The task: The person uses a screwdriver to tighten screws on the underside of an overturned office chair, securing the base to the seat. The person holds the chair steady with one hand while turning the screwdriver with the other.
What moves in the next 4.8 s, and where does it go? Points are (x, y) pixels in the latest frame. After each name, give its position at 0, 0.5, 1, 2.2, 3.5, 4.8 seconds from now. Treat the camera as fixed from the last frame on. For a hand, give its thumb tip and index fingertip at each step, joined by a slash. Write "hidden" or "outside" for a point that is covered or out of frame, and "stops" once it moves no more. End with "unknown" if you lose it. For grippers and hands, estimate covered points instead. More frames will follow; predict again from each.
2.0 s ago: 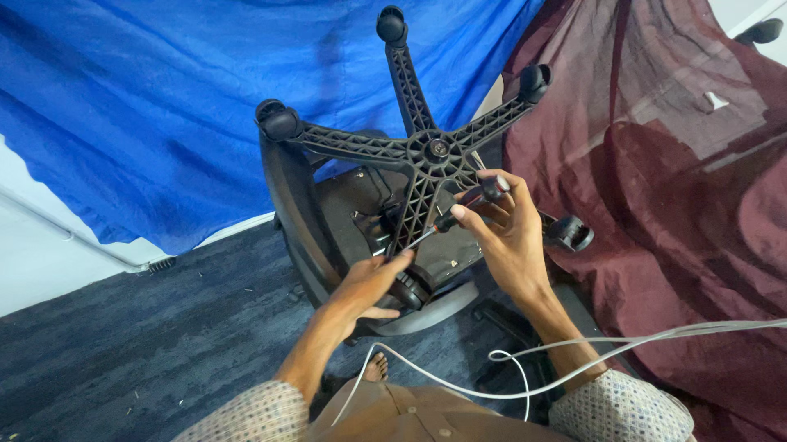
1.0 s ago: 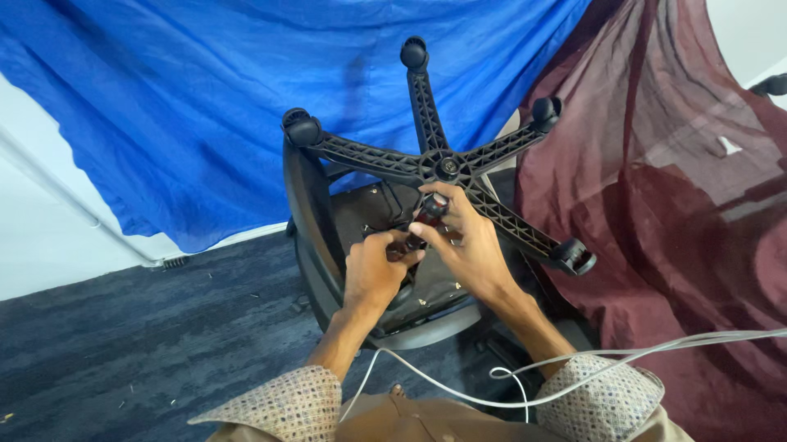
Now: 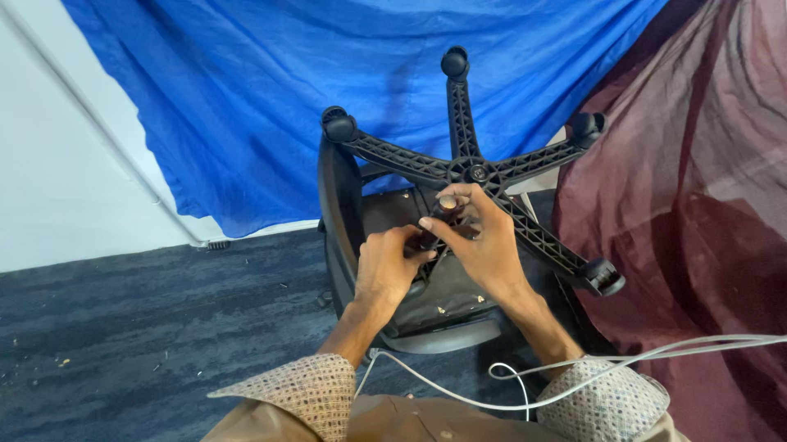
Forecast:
screwdriver with dark red and black handle: (435, 223) (435, 220) (429, 223) (437, 221) (437, 213) (426, 205)
left hand: (433, 252)/(424, 236) (434, 249)/(420, 233) (431, 240)/(416, 227) (444, 242)/(433, 219) (437, 240)/(426, 219) (437, 236)/(419, 218)
right hand: (428, 224)/(441, 199) (439, 215)/(437, 177) (431, 218)/(438, 185) (445, 223)/(439, 180) (434, 209)/(431, 183) (412, 206)/(444, 185)

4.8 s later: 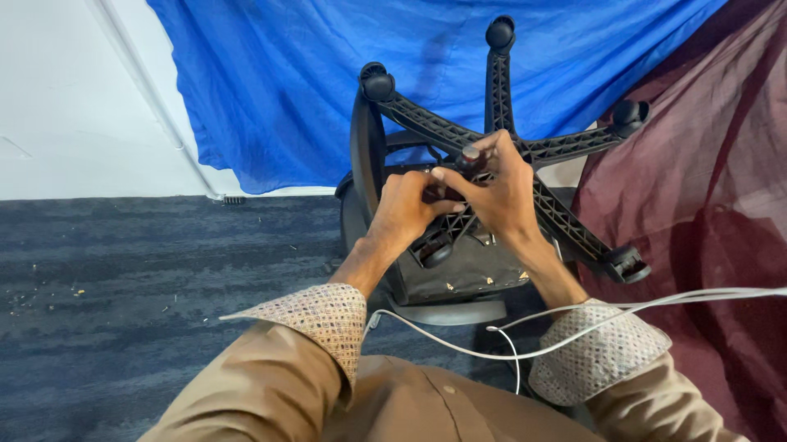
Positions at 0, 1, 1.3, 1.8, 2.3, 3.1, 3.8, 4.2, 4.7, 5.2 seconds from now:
left hand: (462, 207)/(445, 188) (460, 206)/(453, 180) (465, 209)/(446, 187) (446, 215)/(437, 190) (449, 204)/(445, 187) (451, 206)/(445, 185) (447, 217)/(446, 196) (458, 212)/(447, 189) (461, 217)/(447, 188) (453, 208)/(452, 186)
right hand: (442, 172)/(476, 155) (465, 185)/(459, 145) (447, 182)/(468, 154) (451, 192)/(451, 158) (450, 188)/(455, 147) (457, 188)/(456, 148) (462, 195)/(455, 153) (445, 194)/(472, 165) (449, 187)/(459, 160) (471, 184)/(462, 151)

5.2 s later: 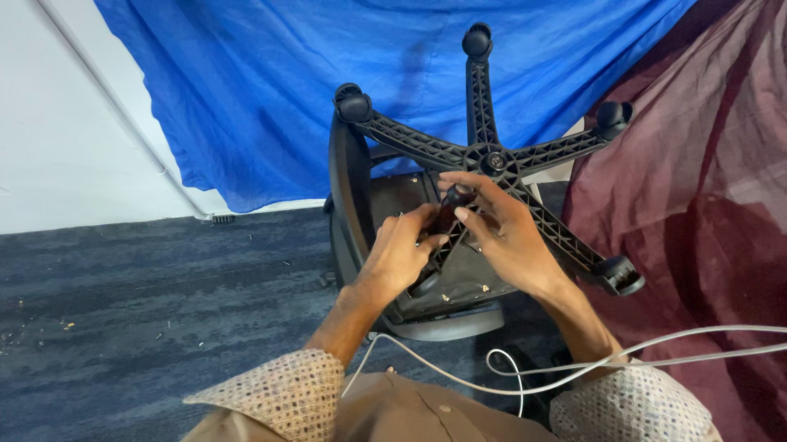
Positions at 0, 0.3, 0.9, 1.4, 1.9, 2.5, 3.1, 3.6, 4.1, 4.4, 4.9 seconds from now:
left hand: (443, 236)/(441, 211) (456, 245)/(438, 221) (457, 247)/(439, 212) (441, 233)/(438, 211) (455, 232)/(446, 204) (464, 244)/(446, 220) (458, 240)/(439, 218) (453, 238)/(453, 211) (459, 237)/(449, 221) (459, 246)/(446, 212) (454, 234)/(448, 200)
right hand: (459, 215)/(447, 181) (444, 215)/(467, 188) (447, 215)/(465, 186) (457, 216)/(457, 173) (440, 215)/(465, 179) (439, 217)/(457, 196) (454, 213)/(476, 185) (464, 220)/(462, 179) (447, 217)/(452, 178) (446, 219)/(457, 189) (453, 212)/(451, 175)

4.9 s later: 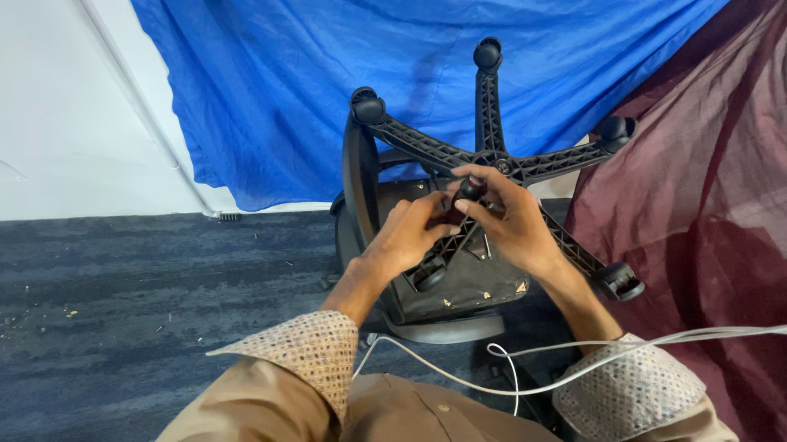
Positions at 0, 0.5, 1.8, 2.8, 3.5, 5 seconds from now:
left hand: (457, 229)/(452, 197) (456, 228)/(450, 209) (461, 228)/(451, 215) (463, 245)/(443, 218) (463, 236)/(447, 218) (459, 232)/(449, 215)
right hand: (457, 205)/(456, 170) (453, 195)/(467, 171) (446, 201)/(462, 175) (450, 202)/(472, 180) stops

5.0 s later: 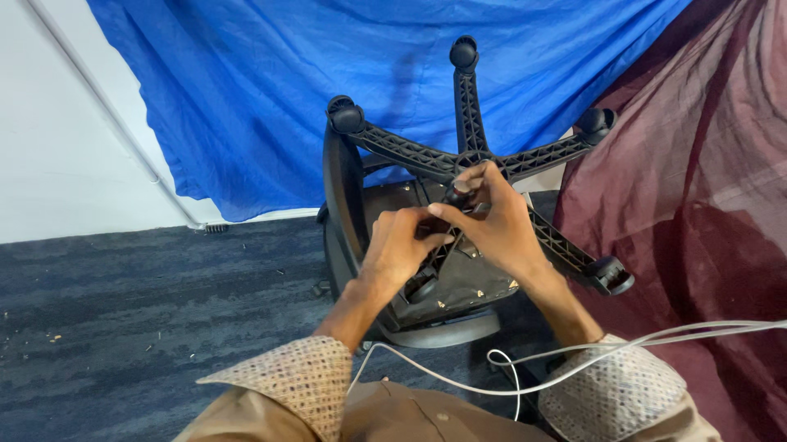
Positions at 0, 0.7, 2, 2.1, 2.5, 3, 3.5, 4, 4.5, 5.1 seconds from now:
left hand: (450, 236)/(439, 218) (447, 234)/(442, 213) (444, 232)/(440, 216) (445, 235)/(437, 204) (447, 234)/(438, 215) (451, 238)/(433, 218) (453, 246)/(438, 218) (448, 235)/(442, 201) (445, 235)/(440, 218) (443, 237)/(438, 218)
right hand: (436, 208)/(463, 180) (446, 203)/(453, 172) (448, 216)/(448, 175) (454, 217)/(451, 181) (439, 206)/(466, 180) (435, 205)/(466, 189) (438, 208)/(458, 186) (450, 217)/(449, 181) (443, 209)/(448, 173) (441, 210)/(446, 175)

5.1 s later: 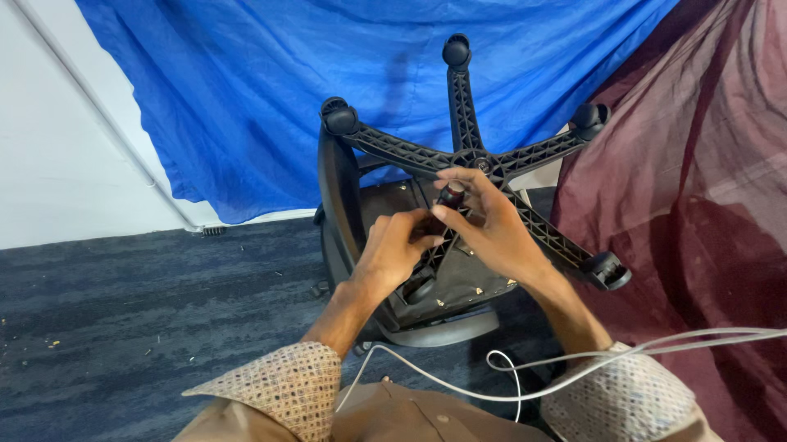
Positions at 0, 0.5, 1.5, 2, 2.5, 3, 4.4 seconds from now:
screwdriver with dark red and black handle: (445, 206) (444, 206) (441, 215) (420, 194) (420, 187) (424, 186) (432, 188)
left hand: (438, 238)/(434, 219) (444, 237)/(432, 216) (438, 245)/(431, 227) (427, 220)/(414, 207) (419, 214)/(404, 194) (421, 218)/(412, 199) (433, 212)/(426, 193)
right hand: (435, 212)/(440, 175) (432, 210)/(461, 186) (455, 225)/(439, 188) (421, 196)/(414, 171) (422, 189)/(417, 155) (416, 193)/(419, 163) (432, 190)/(426, 152)

